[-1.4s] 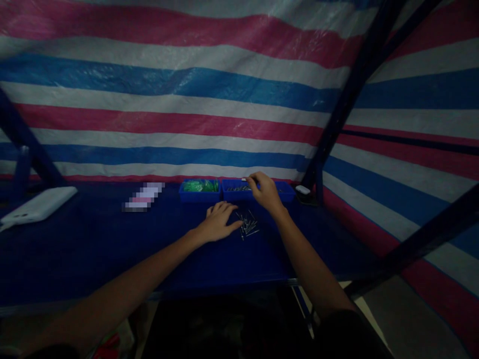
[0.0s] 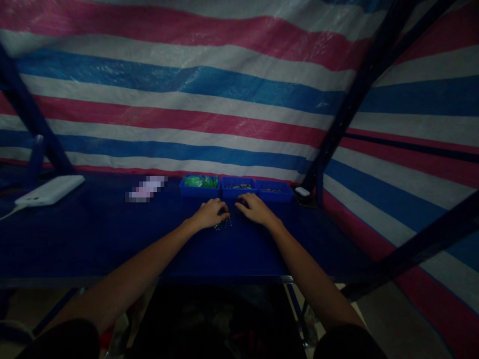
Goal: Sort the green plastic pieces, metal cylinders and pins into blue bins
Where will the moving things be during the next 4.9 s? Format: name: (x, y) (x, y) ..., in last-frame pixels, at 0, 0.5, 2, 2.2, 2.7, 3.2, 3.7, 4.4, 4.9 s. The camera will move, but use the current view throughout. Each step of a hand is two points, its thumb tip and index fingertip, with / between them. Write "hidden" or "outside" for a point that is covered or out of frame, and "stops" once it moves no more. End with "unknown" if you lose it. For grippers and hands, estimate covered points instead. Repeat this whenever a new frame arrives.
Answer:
thin metal pin: hidden hidden hidden (218, 214) (216, 204) (221, 199) (242, 188) hidden hidden
thin metal pin: hidden hidden hidden hidden hidden hidden (217, 198) (220, 199) (243, 189)
left hand: (228, 215)/(227, 212) (233, 226)/(237, 218) unknown
right hand: (236, 204)/(236, 199) (250, 202)/(245, 200) (229, 184)/(225, 191) (226, 203)/(221, 203) (222, 207)/(219, 203) (228, 197)/(228, 199) (243, 191)/(243, 188) (227, 197)/(226, 198) (245, 192)/(246, 189)

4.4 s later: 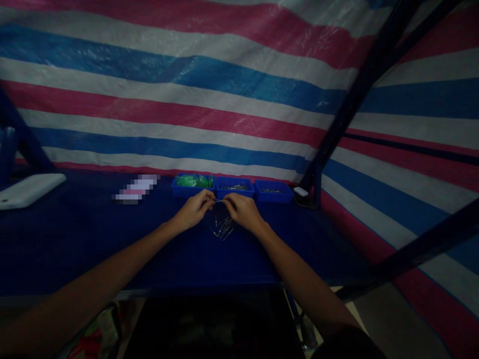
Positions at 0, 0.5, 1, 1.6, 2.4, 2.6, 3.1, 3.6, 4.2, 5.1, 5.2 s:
thin metal pin: (219, 200) (243, 189) hidden hidden hidden hidden hidden hidden hidden hidden hidden
thin metal pin: hidden hidden hidden hidden hidden hidden hidden hidden (221, 205) (285, 181) hidden
left hand: (213, 202)/(215, 200) (216, 212)/(217, 214) (215, 201)/(211, 212) (214, 204)/(214, 199) (219, 203)/(221, 203) (217, 204)/(220, 200) (216, 203)/(219, 200) (224, 213)/(226, 210) (215, 204)/(218, 205) (222, 218)/(218, 212) (221, 219)/(218, 215)
right hand: (227, 199)/(225, 199) (246, 192)/(246, 190) (217, 207)/(216, 205) (263, 189)/(273, 185) (229, 204)/(228, 204) (228, 204)/(227, 204) (228, 204)/(227, 204) (259, 184)/(260, 182) (227, 207)/(225, 202) (285, 181)/(286, 179) (278, 186)/(280, 184)

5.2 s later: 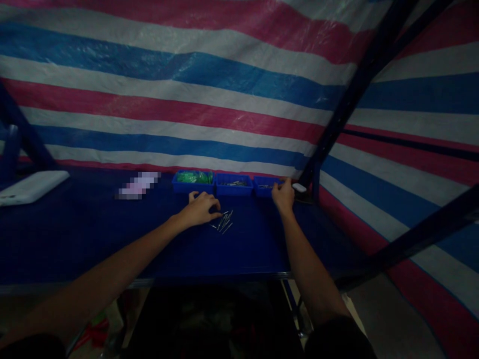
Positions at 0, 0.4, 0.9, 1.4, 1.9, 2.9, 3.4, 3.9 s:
thin metal pin: hidden (220, 204) (221, 200) (261, 177) hidden hidden hidden hidden
left hand: (220, 214)/(217, 211) (214, 202)/(214, 205) (217, 196)/(218, 201) (213, 221)/(215, 217) (218, 209)/(218, 211) (218, 197)/(214, 210) (220, 220)/(216, 218) (216, 199)/(214, 207)
right hand: (276, 183)/(278, 180) (242, 194)/(238, 193) (224, 202)/(223, 201) (259, 180)/(258, 181) (224, 201)/(222, 195) (222, 201)/(223, 204) (264, 182)/(267, 180) (223, 200)/(224, 201)

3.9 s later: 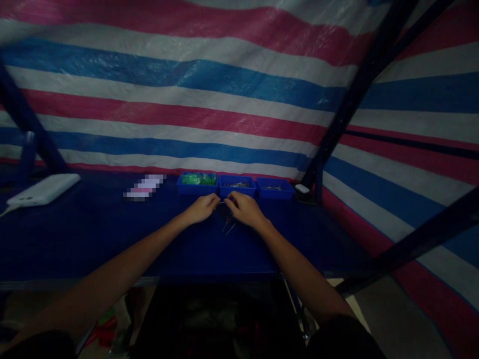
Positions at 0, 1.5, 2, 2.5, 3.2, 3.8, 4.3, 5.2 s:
thin metal pin: (222, 202) (219, 202) (245, 184) hidden hidden hidden hidden hidden
thin metal pin: hidden hidden hidden (221, 216) (223, 203) hidden hidden hidden
left hand: (220, 200)/(217, 207) (219, 193)/(215, 208) (231, 218)/(228, 218) (216, 216)/(215, 217) (219, 199)/(220, 200) (230, 213)/(229, 211) (217, 196)/(218, 201) (233, 213)/(229, 214)
right hand: (226, 200)/(227, 202) (221, 205)/(220, 204) (249, 184)/(248, 183) (248, 189)/(248, 185) (226, 204)/(225, 205) (264, 184)/(268, 179) (226, 203)/(224, 197) (268, 180)/(271, 175)

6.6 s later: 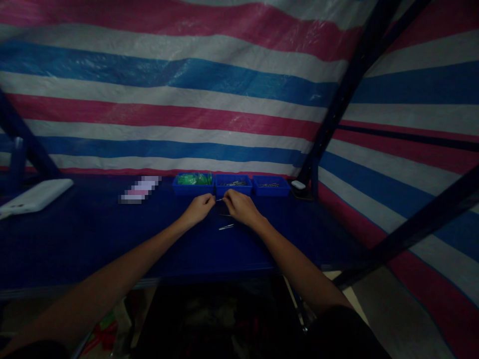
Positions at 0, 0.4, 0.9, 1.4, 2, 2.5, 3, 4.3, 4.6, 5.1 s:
thin metal pin: (220, 200) (220, 197) (220, 195) (220, 198) (240, 182) hidden hidden hidden hidden hidden
thin metal pin: (226, 215) (226, 215) (226, 215) (226, 215) (226, 215) (224, 209) (220, 201) (219, 200) (231, 185) hidden
left hand: (215, 199)/(212, 206) (216, 198)/(212, 204) (214, 194)/(213, 202) (217, 196)/(214, 203) (220, 201)/(222, 203) (221, 208)/(221, 210) (217, 199)/(213, 207) (216, 197)/(214, 204) (212, 190)/(216, 199) (226, 230)/(227, 224)
right hand: (225, 200)/(224, 200) (226, 198)/(225, 198) (224, 199)/(222, 195) (225, 199)/(225, 199) (241, 184)/(240, 187) (245, 187)/(245, 185) (224, 201)/(223, 194) (223, 200)/(222, 201) (233, 189)/(232, 192) (255, 183)/(261, 176)

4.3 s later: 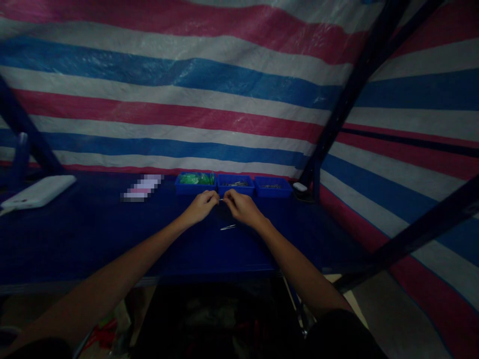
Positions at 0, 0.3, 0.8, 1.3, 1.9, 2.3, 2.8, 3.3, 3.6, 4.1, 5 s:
thin metal pin: (222, 199) (234, 185) hidden hidden hidden hidden hidden hidden hidden hidden hidden
thin metal pin: (226, 228) (226, 228) (226, 228) (224, 223) (221, 207) (220, 203) (222, 199) (222, 197) hidden hidden hidden
thin metal pin: (231, 225) (231, 225) (231, 225) (231, 225) (231, 225) (231, 225) (231, 225) (231, 225) (231, 225) (227, 208) (225, 201)
left hand: (218, 197)/(217, 204) (215, 190)/(218, 199) (228, 230)/(228, 224) (222, 226)/(225, 222) (217, 205)/(216, 210) (217, 197)/(212, 207) (219, 200)/(218, 203) (219, 200)/(219, 201) (224, 223)/(226, 218) (222, 207)/(223, 208) (222, 202)/(222, 204)
right hand: (225, 200)/(224, 201) (236, 190)/(234, 192) (257, 184)/(263, 177) (225, 205)/(226, 191) (223, 211)/(223, 207) (222, 208)/(221, 205) (225, 199)/(229, 206) (227, 198)/(225, 199) (262, 179)/(263, 182) (232, 195)/(232, 194) (228, 196)/(230, 202)

